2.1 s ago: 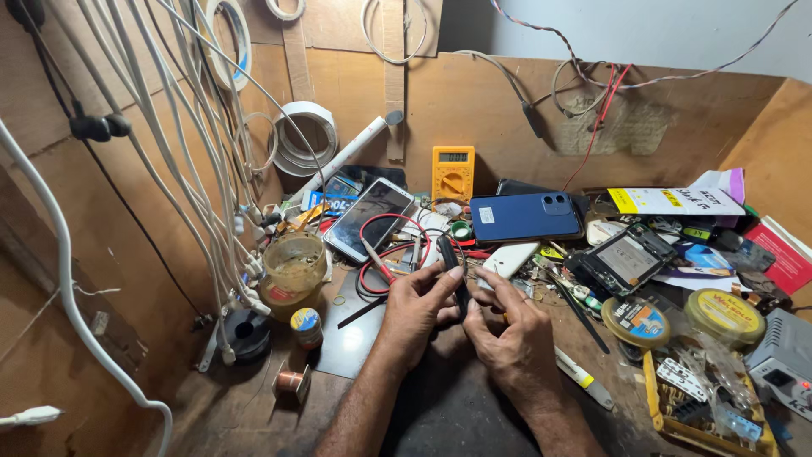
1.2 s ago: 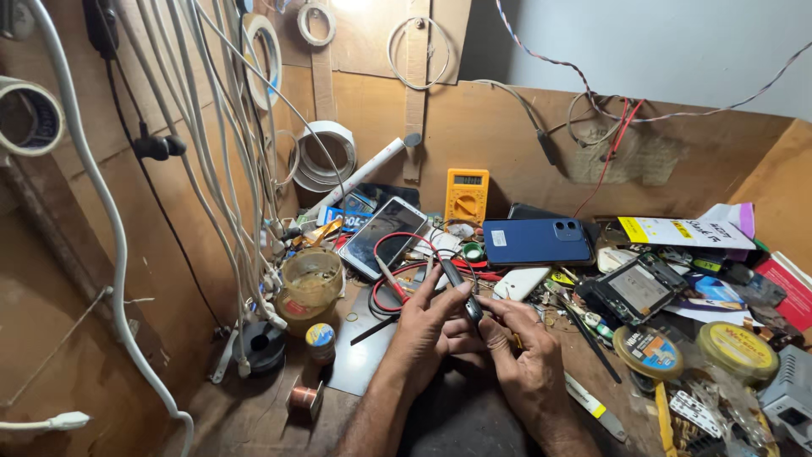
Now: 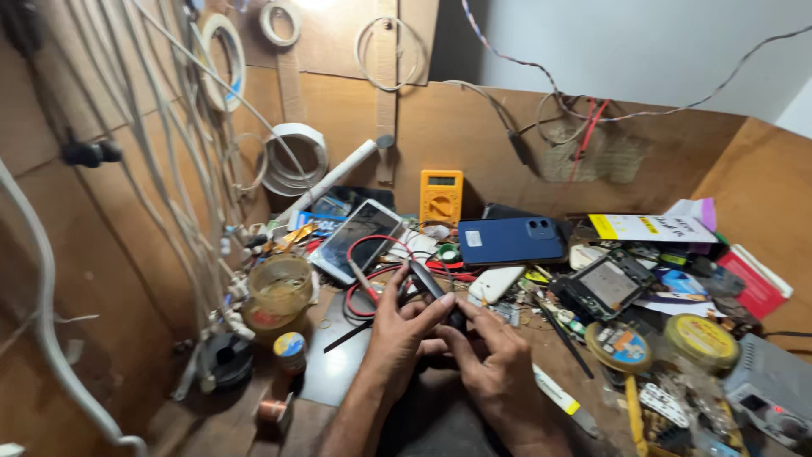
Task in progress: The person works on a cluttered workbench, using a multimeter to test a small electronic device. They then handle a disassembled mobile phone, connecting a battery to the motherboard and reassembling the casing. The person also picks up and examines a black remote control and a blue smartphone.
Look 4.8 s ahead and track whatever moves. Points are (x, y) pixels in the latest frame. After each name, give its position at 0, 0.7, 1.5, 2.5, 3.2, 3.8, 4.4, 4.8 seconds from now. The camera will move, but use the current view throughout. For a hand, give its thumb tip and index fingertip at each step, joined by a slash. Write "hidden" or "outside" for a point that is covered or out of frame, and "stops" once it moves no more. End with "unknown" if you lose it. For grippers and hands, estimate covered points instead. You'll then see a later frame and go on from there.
black keypad mobile phone: (438, 296) (435, 313) (457, 326) (454, 310) (441, 304) (445, 300) (450, 302) (451, 303)
small yellow and black screwdriver: (489, 334) (491, 338) hidden hidden hidden (488, 312) (490, 308) (494, 307)
left hand: (444, 300)/(411, 266) (431, 296)/(438, 285) (448, 299)/(453, 300) (439, 298)/(428, 272) (424, 315)/(406, 270) (422, 322)/(430, 283) (424, 328)/(437, 293) (431, 335)/(444, 303)
right hand: (448, 333)/(459, 301) (460, 315)/(460, 303) (457, 311)/(479, 287) (445, 340)/(468, 291) (442, 332)/(478, 290) (464, 306)/(488, 283) (479, 297)/(492, 284) (485, 299)/(498, 287)

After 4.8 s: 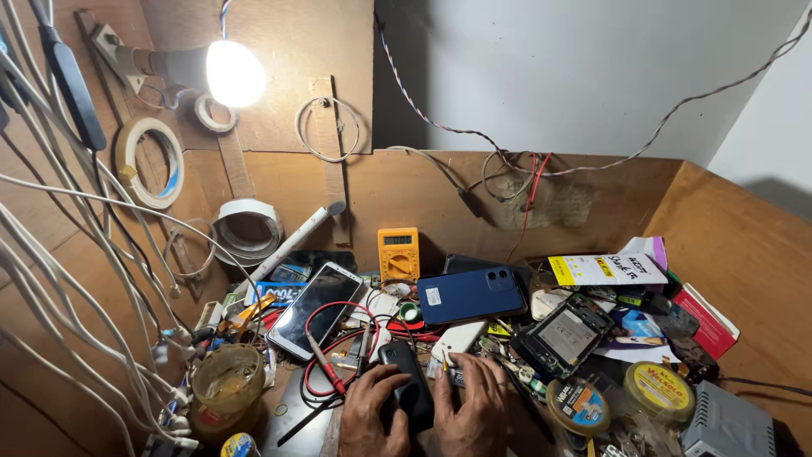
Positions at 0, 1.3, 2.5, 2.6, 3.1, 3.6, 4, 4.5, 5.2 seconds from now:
small yellow and black screwdriver: (453, 378) (457, 381) hidden hidden hidden (447, 407) stops
left hand: (394, 413)/(404, 377) (335, 348)/(307, 307) (424, 345)/(414, 307) (428, 349)/(424, 319) (445, 405)/(445, 372) (384, 404)/(383, 370) (393, 408)/(391, 370) (498, 420)/(486, 363) outside/(691, 414)
right hand: (443, 373)/(455, 357) (440, 377)/(454, 361) (436, 387)/(454, 360) (443, 397)/(459, 371) (528, 411)/(540, 405) (523, 416)/(539, 409) (515, 413)/(534, 409) (538, 421)/(553, 404) outside/(747, 441)

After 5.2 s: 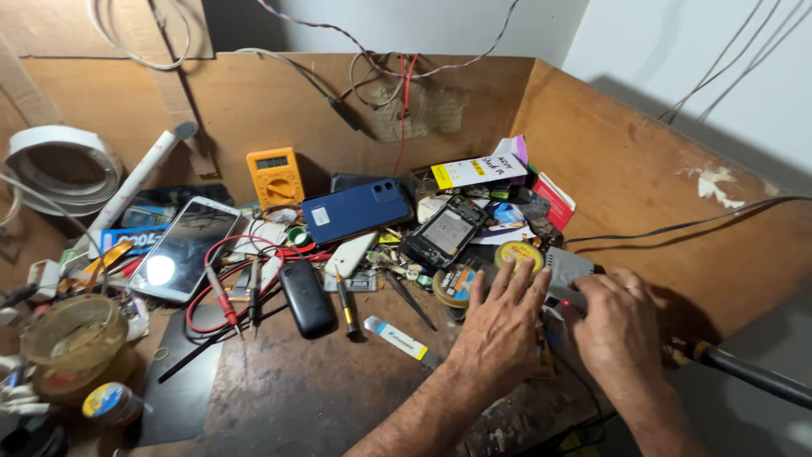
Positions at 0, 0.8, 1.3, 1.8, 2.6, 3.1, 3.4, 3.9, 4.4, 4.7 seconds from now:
left hand: (530, 329)/(541, 268) (504, 342)/(520, 286) (522, 345)/(532, 286) (529, 342)/(534, 285) (518, 343)/(531, 283) (509, 344)/(519, 283) (474, 338)/(479, 279) (368, 327)/(353, 276) (320, 335)/(306, 295) (337, 320)/(330, 281)
right hand: (574, 309)/(580, 282) (575, 303)/(570, 293) (560, 292)/(561, 294) (555, 296)/(559, 297) (555, 295)/(560, 297) (560, 297)/(561, 299) (538, 311)/(555, 292) (386, 321)/(386, 300) (332, 331)/(335, 311) (355, 310)/(366, 290)

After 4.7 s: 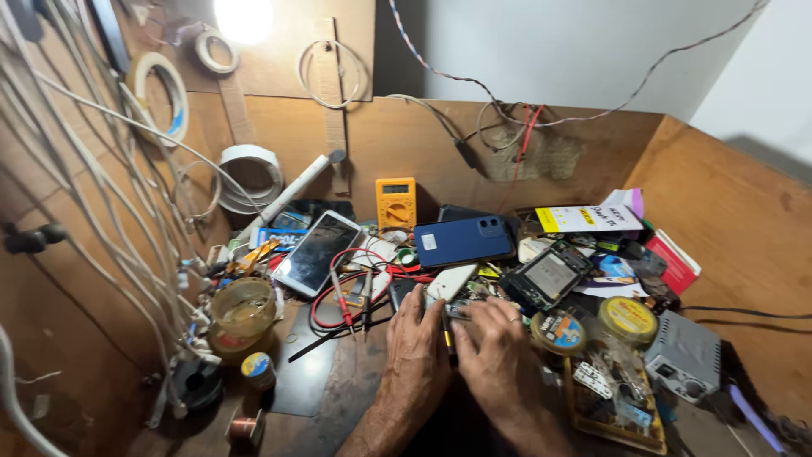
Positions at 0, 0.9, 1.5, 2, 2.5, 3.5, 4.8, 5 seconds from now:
left hand: (439, 334)/(437, 298) (478, 334)/(475, 294) (489, 340)/(495, 311) (481, 342)/(485, 308) (481, 338)/(486, 310) (508, 333)/(507, 296) (479, 341)/(466, 357) (456, 351)/(447, 358)
right hand: (457, 328)/(469, 312) (666, 259)/(667, 260) (650, 281)/(649, 272) (656, 277)/(657, 271) (659, 271)/(667, 266) (637, 287)/(659, 283) (589, 271)/(600, 265) (521, 315)/(522, 306)

